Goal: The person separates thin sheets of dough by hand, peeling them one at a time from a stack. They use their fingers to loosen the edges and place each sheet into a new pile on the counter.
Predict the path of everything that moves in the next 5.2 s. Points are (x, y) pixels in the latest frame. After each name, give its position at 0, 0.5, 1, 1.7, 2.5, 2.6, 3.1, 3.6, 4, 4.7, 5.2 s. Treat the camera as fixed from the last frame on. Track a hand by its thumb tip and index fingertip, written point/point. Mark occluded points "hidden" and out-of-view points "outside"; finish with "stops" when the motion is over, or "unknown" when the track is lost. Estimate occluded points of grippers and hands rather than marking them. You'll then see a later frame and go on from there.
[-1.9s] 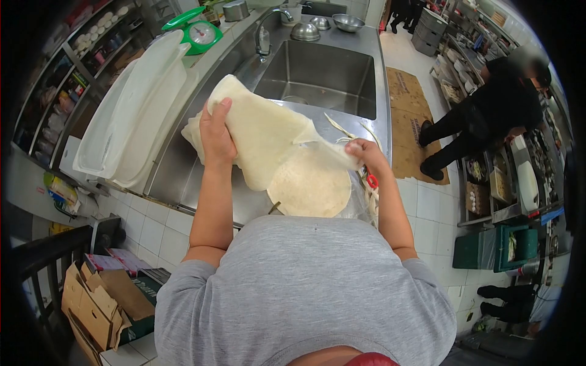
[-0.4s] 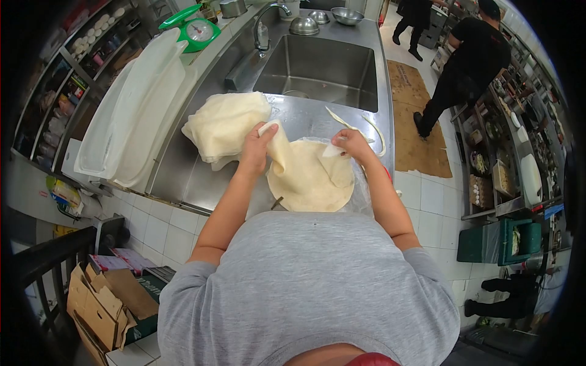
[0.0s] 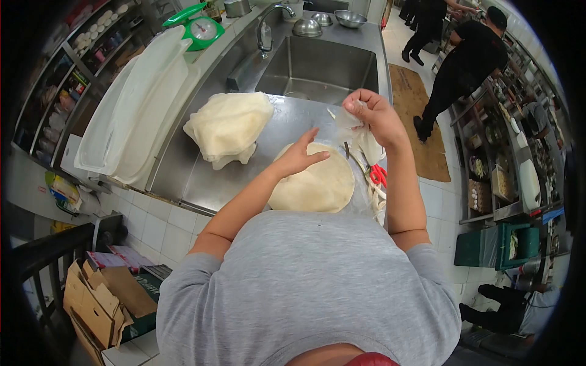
thin translucent dough sheet: (355, 134) (324, 127) (286, 134) (235, 123) (233, 121) (234, 121) (235, 118) (228, 121) stops
round layered dough sheet: (305, 186) (305, 186) (305, 186) (305, 186) (305, 186) (301, 187) (304, 190) (306, 177) (321, 164) (337, 127) (332, 125)
left hand: (327, 153)/(317, 133) (317, 144)/(306, 117) (258, 129)/(261, 125) (207, 110)/(195, 102) (209, 97)/(209, 95) (208, 99)/(208, 97) (216, 80)/(211, 83) (278, 109)/(272, 96) (296, 139)/(298, 152) (295, 128)/(301, 118) (279, 126)/(284, 113)
right hand: (347, 104)/(347, 106) (333, 62)/(329, 64) (324, 74)/(322, 76) (275, 92)/(278, 88) (289, 165)/(292, 158) (301, 180)/(302, 167) (304, 184)/(307, 168) (313, 159)/(317, 151) (339, 140)/(336, 137) (389, 117)/(386, 112) (391, 117)/(386, 112)

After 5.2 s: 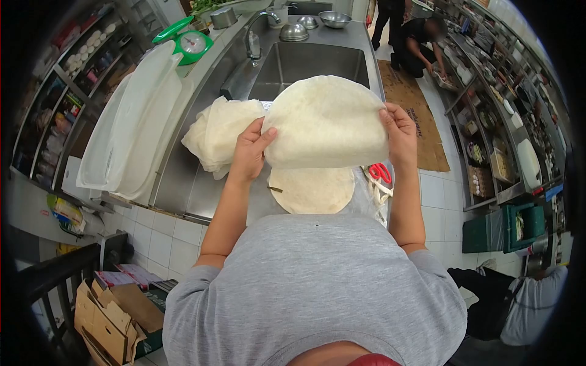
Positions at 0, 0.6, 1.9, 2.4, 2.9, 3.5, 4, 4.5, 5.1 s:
round layered dough sheet: (325, 124) (317, 184) (318, 178) (317, 178) (314, 184) (314, 176) stops
left hand: (275, 130)/(278, 117) (235, 273)/(233, 273) (249, 248)/(246, 249) (248, 250)/(245, 251) (243, 293)/(241, 291) (277, 171)/(280, 178) (290, 172)/(292, 177) (291, 173)/(292, 178) (290, 180)/(287, 173)
right hand: (382, 111)/(377, 106) (329, 164)/(328, 165) (328, 167)/(327, 167) (327, 166)/(327, 167) (325, 159)/(323, 161) (340, 155)/(343, 151) (295, 180)/(297, 182) (296, 181)/(298, 182) (344, 158)/(354, 149)

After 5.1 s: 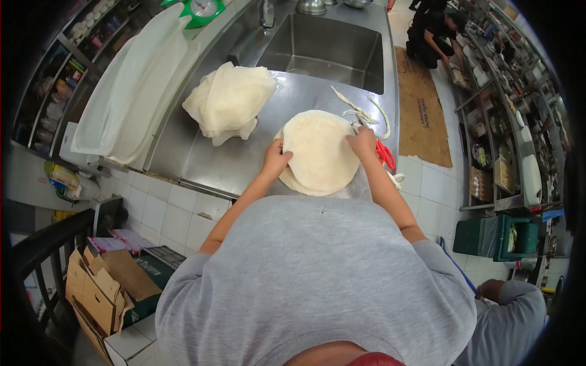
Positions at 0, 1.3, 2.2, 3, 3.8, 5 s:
round layered dough sheet: (320, 150) (306, 155) (299, 158) (298, 157) (304, 157) (308, 161)
left hand: (292, 152)/(289, 145) (309, 140)/(311, 143) (300, 139)/(297, 142) (301, 143)/(301, 137) (305, 136)/(303, 138) (300, 138)/(301, 138)
right hand: (349, 137)/(361, 129) (310, 145)/(319, 143) (305, 142)/(311, 145) (306, 142)/(306, 138) (312, 138)/(307, 134) (309, 152)/(309, 148)

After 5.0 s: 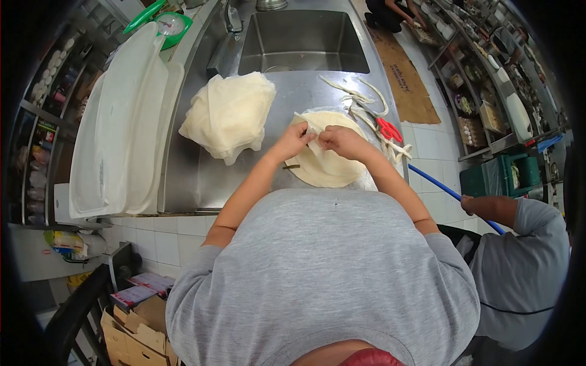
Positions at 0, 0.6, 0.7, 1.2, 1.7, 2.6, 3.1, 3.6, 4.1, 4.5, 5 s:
round layered dough sheet: (328, 156) (321, 154) (318, 145) (328, 138) (331, 150) (324, 156) (328, 139) (327, 157) (328, 163) stops
left hand: (313, 135)/(313, 135) (320, 133)/(323, 126) (320, 133)/(322, 125) (321, 114)/(274, 93) (323, 124)/(321, 108) (313, 131)/(314, 129) (322, 111)/(323, 93) (346, 159)/(348, 156) (341, 150)/(340, 148) (347, 152)/(347, 151) (343, 148)/(342, 146)
right hand: (327, 147)/(326, 143) (321, 150)/(332, 143) (313, 163)/(323, 164) (341, 119)/(349, 125) (326, 122)/(325, 122) (335, 140)/(330, 133) (333, 110)/(327, 101) (352, 161)/(353, 154) (350, 160)/(347, 151) (350, 158)/(351, 148) (350, 153)/(351, 144)

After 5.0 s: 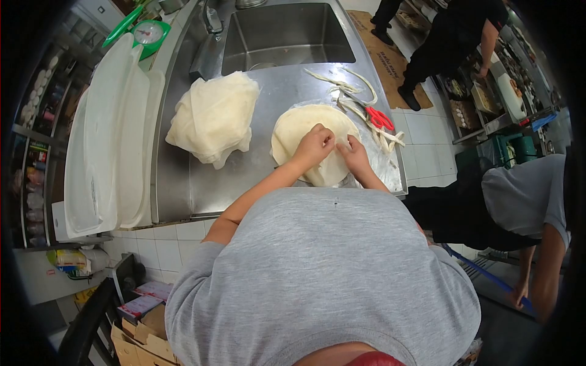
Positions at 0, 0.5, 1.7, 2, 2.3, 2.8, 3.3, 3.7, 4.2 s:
round layered dough sheet: (322, 160) (323, 159) (323, 159) (323, 158) (324, 155) (325, 155) (326, 155) (323, 154) (326, 149)
left hand: (333, 141)/(332, 139) (334, 139)/(334, 135) (340, 139)/(340, 135) (341, 138)/(342, 132) (334, 130)/(333, 130) (335, 130)/(332, 127) (327, 128)/(327, 126) (325, 125)/(321, 123) (312, 123)/(311, 124)
right hand: (340, 146)/(341, 136) (338, 142)/(343, 139) (340, 144)/(341, 143) (339, 142)/(338, 142) (342, 142)/(343, 139) (341, 140)/(335, 137) (339, 132)/(337, 128) (333, 135)/(331, 136) (341, 125)/(341, 124)

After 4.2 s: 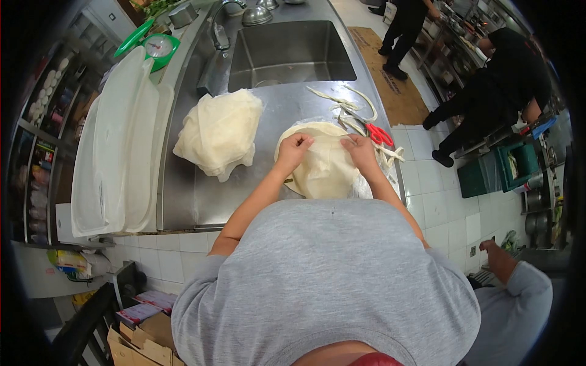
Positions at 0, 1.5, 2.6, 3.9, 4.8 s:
round layered dough sheet: (326, 165) (323, 162) (313, 167) stops
left hand: (313, 140)/(312, 141) (310, 124)/(309, 120) (301, 168)/(302, 146) (301, 149)/(296, 137) (294, 148)/(291, 138)
right hand: (341, 142)/(340, 140) (331, 129)/(328, 133) (314, 171)/(313, 157) (305, 145)/(308, 146) (298, 148)/(293, 138)

